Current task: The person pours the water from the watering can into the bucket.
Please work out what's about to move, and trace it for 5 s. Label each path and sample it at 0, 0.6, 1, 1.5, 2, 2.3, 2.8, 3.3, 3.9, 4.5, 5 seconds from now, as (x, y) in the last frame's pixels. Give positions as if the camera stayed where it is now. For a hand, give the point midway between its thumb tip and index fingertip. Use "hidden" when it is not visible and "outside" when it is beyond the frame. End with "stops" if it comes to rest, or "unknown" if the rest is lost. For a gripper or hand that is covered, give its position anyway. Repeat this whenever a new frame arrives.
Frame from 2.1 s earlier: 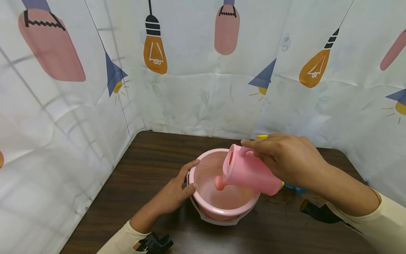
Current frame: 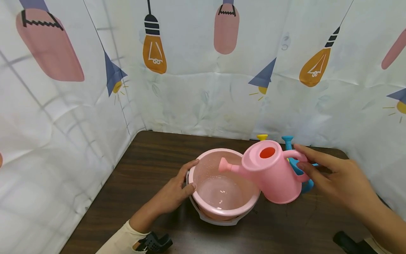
pink watering can: (273, 171) (280, 177) (285, 179) (310, 173) (324, 168) (328, 166) (339, 159) (346, 155) (351, 156) (347, 160) (339, 166)
right hand: (292, 157) (309, 170) (317, 179) (339, 179) (353, 177) (357, 176) (370, 169) (377, 164) (380, 167) (371, 174) (361, 180)

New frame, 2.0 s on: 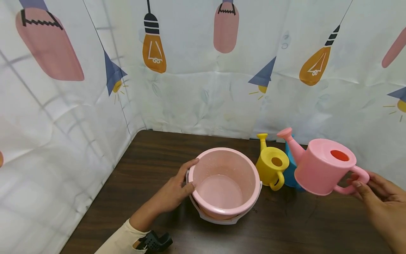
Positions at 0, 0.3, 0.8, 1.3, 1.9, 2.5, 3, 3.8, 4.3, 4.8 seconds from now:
pink watering can: (324, 167) (327, 164) (339, 158) (346, 154) (351, 155) (347, 159) (339, 165) (333, 171) (331, 173) hidden
right hand: (353, 176) (357, 175) (370, 168) (377, 163) (380, 166) (371, 172) (361, 179) (353, 185) (349, 187) unknown

